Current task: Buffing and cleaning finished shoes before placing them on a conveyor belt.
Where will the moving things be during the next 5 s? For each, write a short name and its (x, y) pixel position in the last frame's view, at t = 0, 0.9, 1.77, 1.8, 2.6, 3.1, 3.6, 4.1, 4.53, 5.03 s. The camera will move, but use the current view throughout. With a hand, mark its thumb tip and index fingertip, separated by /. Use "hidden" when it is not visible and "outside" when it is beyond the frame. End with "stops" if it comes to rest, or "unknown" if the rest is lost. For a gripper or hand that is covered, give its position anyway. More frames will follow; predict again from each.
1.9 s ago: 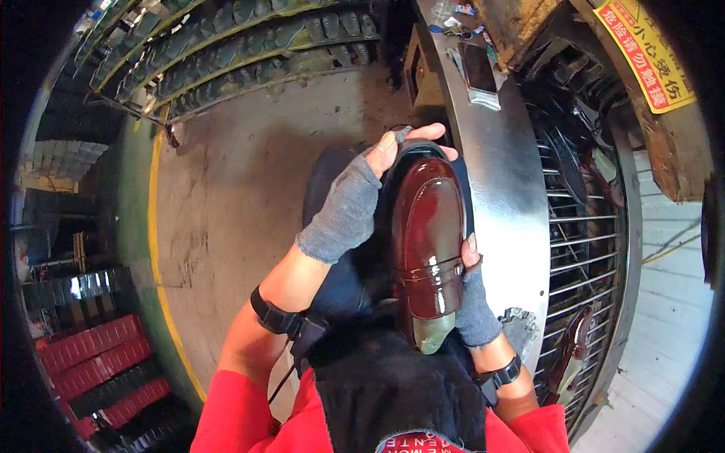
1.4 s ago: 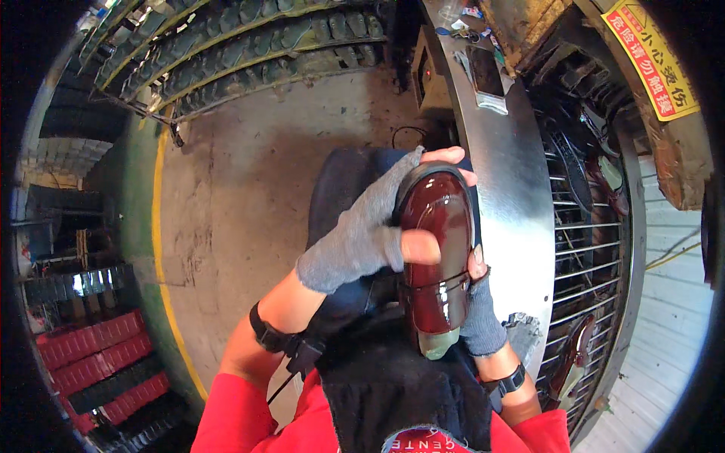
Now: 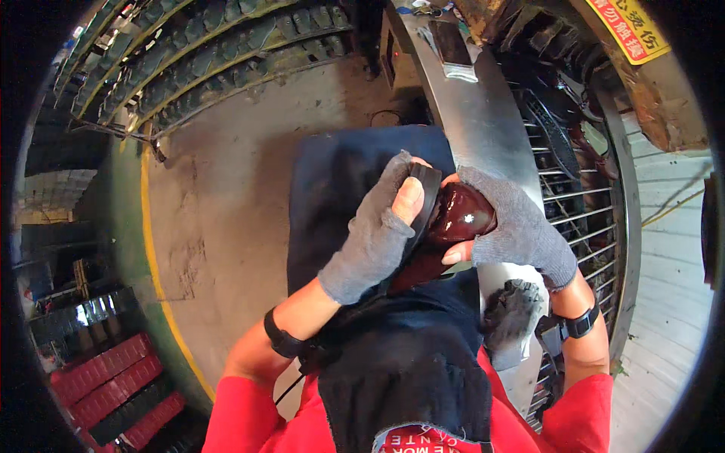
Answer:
glossy burgundy loafer on a last: (451, 232) (445, 321) (425, 257) (428, 257) (365, 235) (400, 258) (367, 286) (392, 274) (423, 250) (579, 294)
black rubber sole: (417, 215) (405, 317) (390, 258) (398, 253) (415, 200) (400, 178) (335, 211) (361, 271) (394, 288) (566, 289)
left hand: (421, 187)/(431, 171) (415, 253)/(421, 278) (359, 164)/(399, 208) (361, 165)/(403, 206) (294, 196)/(372, 182) (375, 261)/(375, 203) (386, 291)/(390, 186) (379, 138)/(407, 135) (427, 207)/(395, 140) (404, 227)/(409, 220)
right hand: (448, 261)/(451, 193) (428, 369)/(444, 281) (490, 224)/(440, 215) (494, 213)/(438, 209) (394, 259)/(446, 164) (398, 268)/(412, 157) (408, 277)/(367, 218) (413, 224)/(372, 206) (451, 265)/(425, 250) (578, 298)/(590, 289)

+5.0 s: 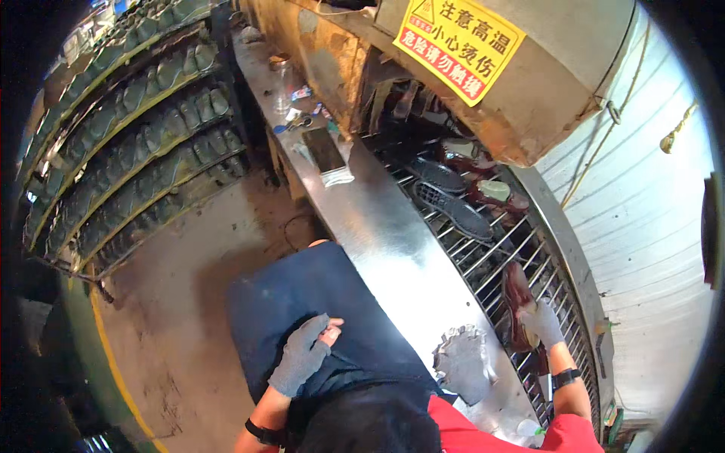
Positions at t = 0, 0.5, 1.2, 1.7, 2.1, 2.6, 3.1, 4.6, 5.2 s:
glossy burgundy loafer on a last: (520, 304) hidden hidden hidden (490, 345) stops
glossy burgundy loafer on a last: (498, 196) (498, 196) (493, 196) (493, 210) (442, 285) (326, 343) (357, 319) (307, 370) (331, 369)
black rubber sole: (453, 211) (452, 207) (317, 309) (328, 314) (293, 330) (291, 361) (286, 315) (238, 357) (284, 374)
left hand: (330, 331)/(333, 323) (325, 326)/(333, 323) (329, 326)/(334, 321) (337, 326)/(339, 324) (313, 300)/(301, 272) (258, 286)/(312, 246) (266, 254)/(290, 233) (326, 382)/(291, 303) (258, 437)/(293, 346)
right hand: (520, 308)/(530, 293) (450, 232)/(458, 234) (501, 194)/(492, 196) (501, 202)/(494, 199) (473, 301)/(443, 299) (373, 325)/(345, 336) (394, 297)/(357, 312) (351, 347)/(327, 365) (415, 287)/(394, 285)

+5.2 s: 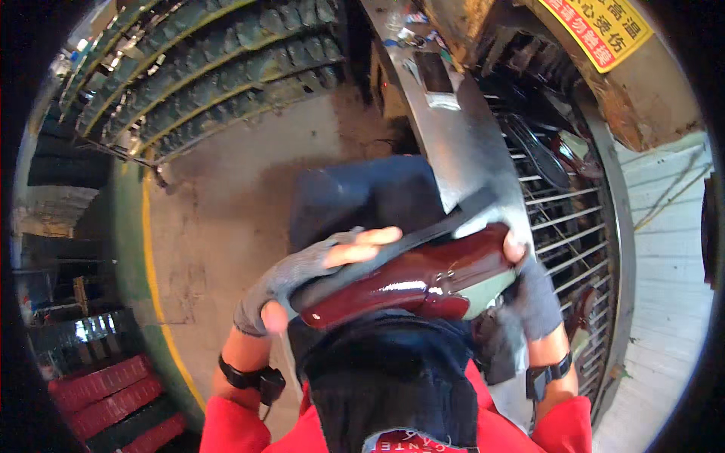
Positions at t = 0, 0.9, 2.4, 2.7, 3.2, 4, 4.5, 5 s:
glossy burgundy loafer on a last: (413, 283) (440, 294) (384, 238) (368, 267) (368, 276) (428, 268) (429, 268) (399, 206)
black rubber sole: (397, 249) (404, 271) (423, 243) (399, 254) (404, 225) (372, 284) (375, 283) (360, 203)
left hand: (284, 344)/(374, 243) (412, 294)/(408, 237) (358, 184)/(405, 196) (295, 207)/(366, 213) (321, 243)/(367, 214) (406, 130)/(430, 169) (383, 228)/(366, 185) (365, 236)/(369, 220)
right hand: (511, 234)/(484, 227) (414, 325)/(425, 247) (347, 396)/(358, 347) (424, 288)/(420, 296) (375, 291)/(407, 199) (450, 223)/(386, 215) (427, 297)/(419, 272) (408, 213)/(391, 207)

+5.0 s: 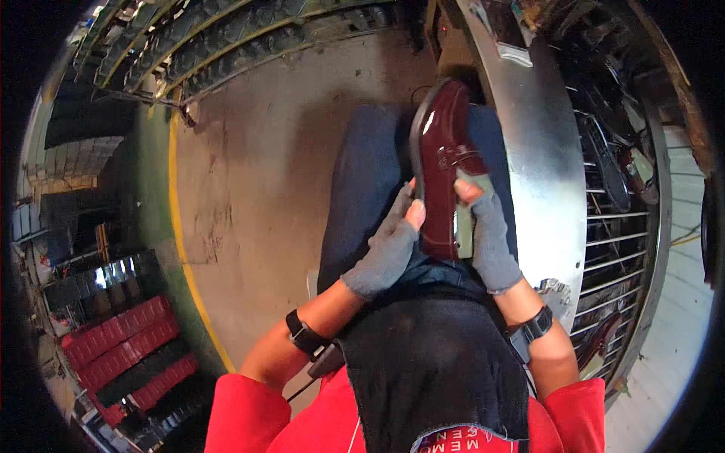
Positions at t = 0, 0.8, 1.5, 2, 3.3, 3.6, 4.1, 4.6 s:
glossy burgundy loafer on a last: (449, 170) hidden hidden hidden (608, 326) stops
glossy burgundy loafer on a last: (639, 170) (639, 170) (639, 170) (657, 199) (607, 241) (513, 223) (516, 225) (465, 224)
black rubber sole: (606, 162) (606, 162) (624, 190) (446, 204) (450, 218) (450, 218) (453, 194) (431, 182)
left hand: (419, 203)/(421, 183) (467, 203)/(472, 194) (455, 205)/(463, 198) (432, 220)/(438, 221) (415, 188)/(411, 167) (502, 150)/(482, 99) (470, 157)/(458, 123) (425, 81)/(480, 89)
right hand: (470, 185)/(450, 173) (604, 286)/(617, 273) (602, 197)/(603, 215) (611, 155)/(632, 133) (611, 257)/(594, 242) (525, 297)/(522, 219) (544, 227)/(507, 217) (516, 212)/(456, 209)

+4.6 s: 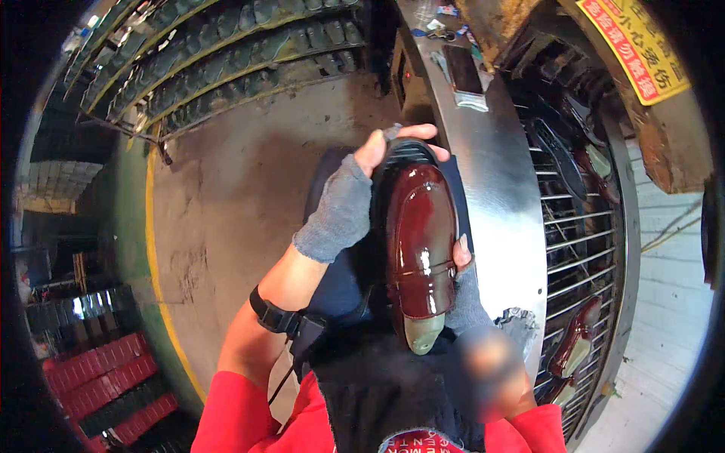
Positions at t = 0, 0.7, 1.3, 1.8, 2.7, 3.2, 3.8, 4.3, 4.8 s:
glossy burgundy loafer on a last: (421, 251) (424, 266) (377, 285) (466, 270) (439, 294) (433, 359) (457, 268) (379, 249) (378, 275)
black rubber sole: (383, 215) (391, 217) (361, 223) (449, 236) (402, 280) (399, 351) (418, 284) (427, 246) (424, 248)
left hand: (372, 125)/(426, 126) (424, 259)/(448, 168) (373, 326)/(355, 192) (423, 276)/(433, 193) (425, 305)/(412, 249) (412, 281)/(415, 310) (393, 215)/(418, 236) (330, 203)/(382, 207) (313, 211)/(398, 222)
right hand: (468, 236)/(414, 238) (466, 247)/(421, 240) (434, 286)/(394, 275) (506, 266)/(496, 220) (421, 329)/(437, 256) (410, 393)/(431, 319) (503, 218)/(442, 229) (362, 397)/(370, 357) (429, 301)/(422, 265)

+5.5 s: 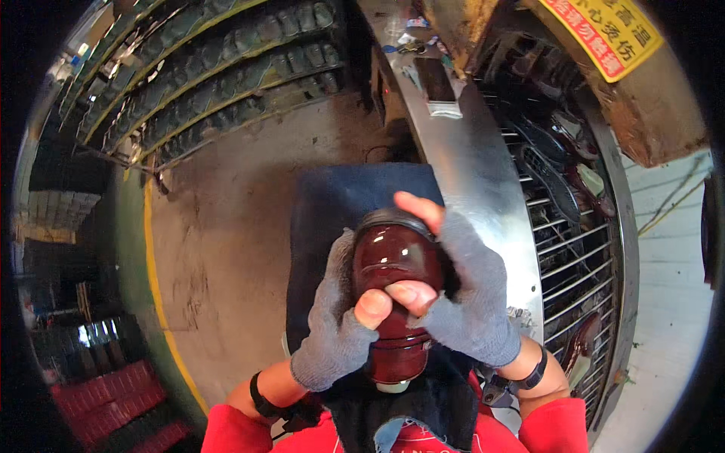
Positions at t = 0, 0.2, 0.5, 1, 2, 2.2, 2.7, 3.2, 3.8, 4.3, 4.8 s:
glossy burgundy loafer on a last: (397, 294) (383, 284) (363, 300) (408, 279) (418, 258) (418, 255) (416, 250) (414, 252) (413, 241) (393, 196) (538, 244)
black rubber sole: (397, 217) (353, 212) (333, 236) (368, 287) (391, 260) (389, 256) (389, 245) (387, 255) (387, 243) (369, 195) (520, 241)
left hand: (382, 296)/(366, 226) (383, 281)/(342, 208) (369, 292)/(373, 223) (369, 155)/(400, 178) (386, 245)/(383, 241) (388, 241)/(386, 239) (391, 244)/(388, 240) (386, 244)/(373, 227) (384, 234)/(378, 218) (374, 225)/(377, 211) (380, 222)/(403, 224)
right hand: (394, 300)/(408, 194) (412, 287)/(391, 249) (396, 291)/(370, 255) (408, 242)/(375, 235) (437, 278)/(415, 271) (434, 282)/(412, 275) (431, 283)/(410, 274) (426, 280)/(410, 273) (428, 258)/(410, 251) (409, 213)/(393, 206) (551, 266)/(527, 245)

